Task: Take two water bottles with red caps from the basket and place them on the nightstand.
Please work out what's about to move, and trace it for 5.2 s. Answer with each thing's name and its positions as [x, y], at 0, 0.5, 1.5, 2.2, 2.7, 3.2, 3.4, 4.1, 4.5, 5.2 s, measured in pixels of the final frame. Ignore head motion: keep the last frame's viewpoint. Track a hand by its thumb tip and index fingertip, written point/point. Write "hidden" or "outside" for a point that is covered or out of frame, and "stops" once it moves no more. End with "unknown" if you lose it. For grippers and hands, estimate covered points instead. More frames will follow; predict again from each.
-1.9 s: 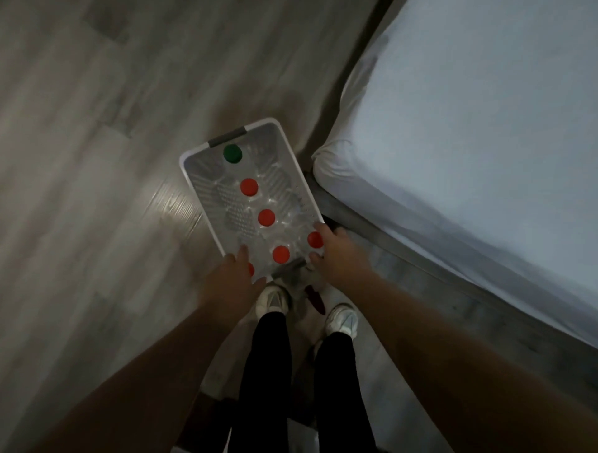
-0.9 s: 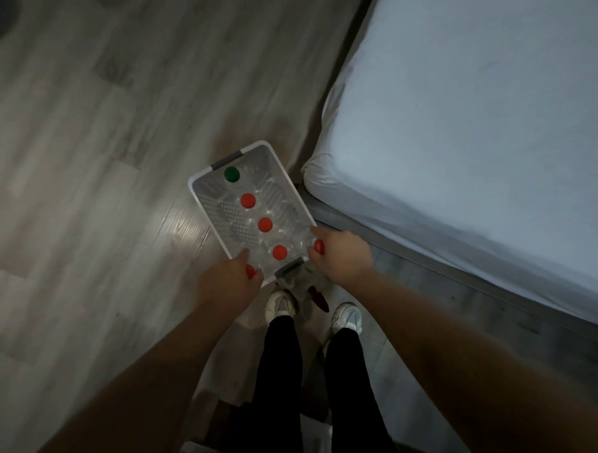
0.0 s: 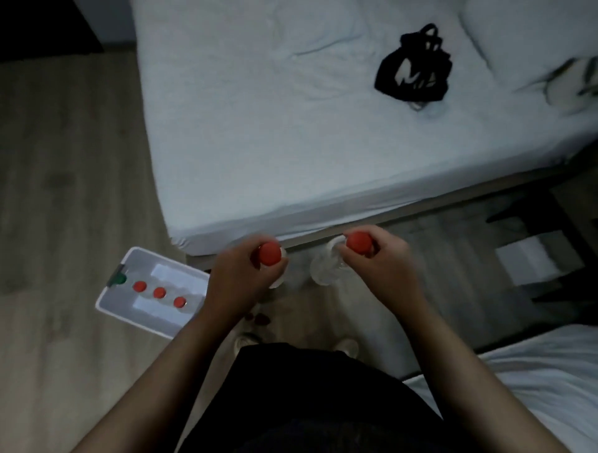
red-capped water bottle: [274, 265] [478, 255] outside outside outside outside outside outside stops
red-capped water bottle: [336, 260] [546, 281] outside outside outside outside outside outside stops
left hand: [286, 261]/[281, 249] [501, 249]/[516, 239] outside outside outside outside outside outside outside outside
right hand: [341, 248]/[345, 238] [560, 266]/[579, 262] outside outside outside outside outside outside outside outside

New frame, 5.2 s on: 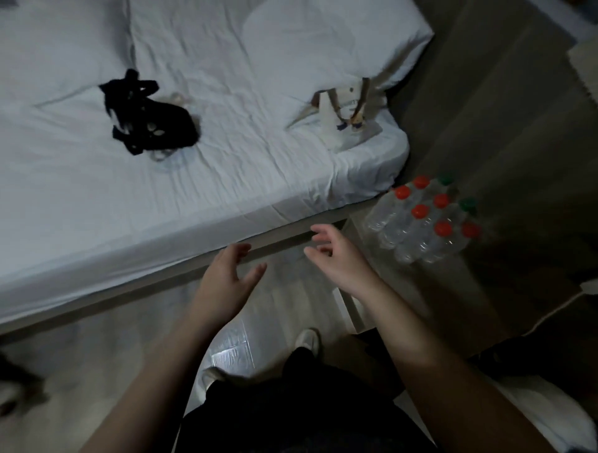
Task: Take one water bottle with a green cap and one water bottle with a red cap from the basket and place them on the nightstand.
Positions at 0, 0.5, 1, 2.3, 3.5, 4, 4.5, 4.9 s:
left hand: [264, 261]/[249, 243] [44, 358]/[36, 337] outside outside outside outside outside outside
right hand: [306, 247]/[311, 225] [141, 307]/[154, 279] outside outside outside outside outside outside

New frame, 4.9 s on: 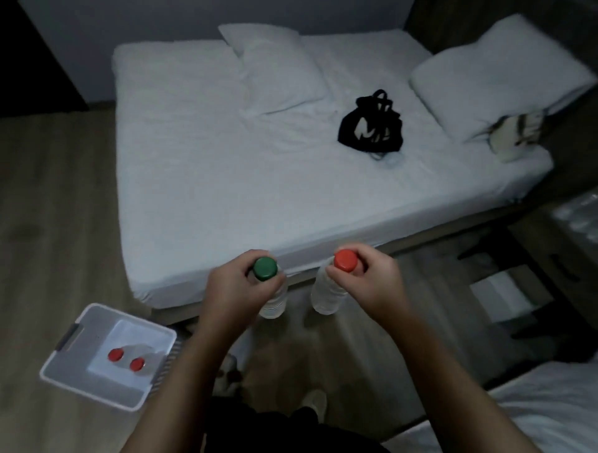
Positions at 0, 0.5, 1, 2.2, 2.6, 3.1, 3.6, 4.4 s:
green-capped water bottle: [271, 290] [426, 266] [493, 205] outside outside outside outside outside
red-capped water bottle: [333, 284] [500, 290] [548, 239] outside outside outside outside outside
left hand: [282, 275]/[277, 269] [462, 248]/[461, 241] [536, 186]/[531, 181] outside outside outside outside outside
right hand: [329, 270]/[334, 260] [517, 265]/[530, 258] [570, 213]/[579, 209] outside outside outside outside outside

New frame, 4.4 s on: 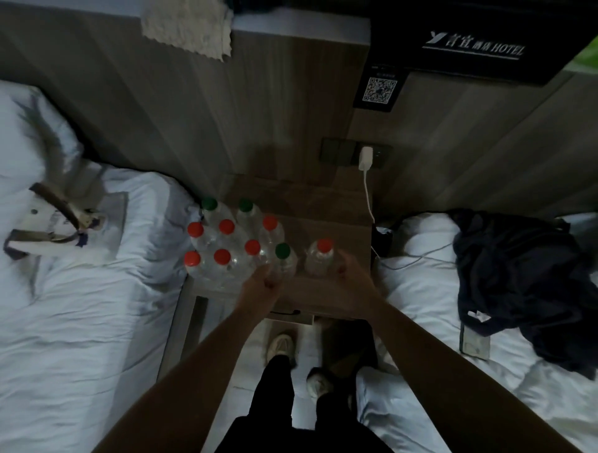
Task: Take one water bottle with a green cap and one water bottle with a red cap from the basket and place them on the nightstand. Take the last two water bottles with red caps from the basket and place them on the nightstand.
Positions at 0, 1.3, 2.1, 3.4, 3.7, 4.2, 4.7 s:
left hand: [283, 281]/[278, 269] outside outside unknown
right hand: [325, 269]/[334, 252] outside outside unknown

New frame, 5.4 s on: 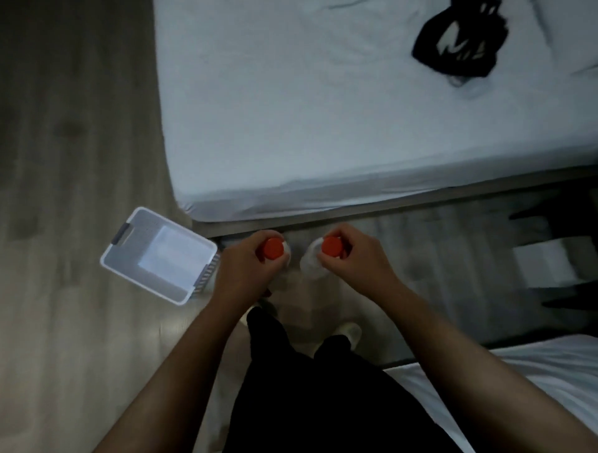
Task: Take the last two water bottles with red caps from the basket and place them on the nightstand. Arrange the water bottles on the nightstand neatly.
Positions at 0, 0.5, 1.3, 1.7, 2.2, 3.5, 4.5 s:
red-capped water bottle: [278, 252] [501, 277] outside outside outside outside outside
red-capped water bottle: [320, 256] [567, 292] outside outside outside outside hidden
left hand: [290, 255]/[287, 240] [524, 285]/[532, 276] outside outside outside outside outside
right hand: [316, 255]/[324, 243] [568, 286]/[582, 281] outside outside outside outside outside

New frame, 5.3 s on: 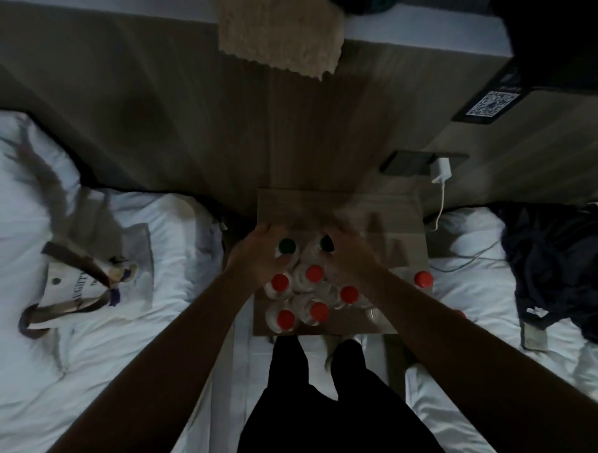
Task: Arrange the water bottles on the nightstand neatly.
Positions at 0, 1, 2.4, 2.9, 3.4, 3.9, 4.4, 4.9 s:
green-capped water bottle: [366, 294] [366, 294] [366, 294] [366, 294] [369, 294] [375, 286] [377, 221] [330, 208]
red-capped water bottle: [414, 281] [414, 281] [414, 281] [414, 281] [400, 282] [403, 282] [412, 224] [365, 201]
green-capped water bottle: [287, 251] [275, 192] [270, 178] stops
green-capped water bottle: [320, 249] [304, 196] [294, 179] stops
left hand: [296, 251]/[288, 227] [288, 180]/[280, 184] [288, 183]/[271, 173] [378, 265]/[367, 243] [394, 300]/[382, 287] [399, 290]/[388, 285] [402, 219]/[395, 202] [350, 197]/[340, 188]
right hand: [319, 249]/[321, 229] [306, 187]/[317, 189] [329, 186]/[332, 186] [426, 260]/[420, 255] [423, 286]/[419, 277] [420, 285]/[422, 280] [429, 219]/[429, 215] [373, 191]/[375, 190]

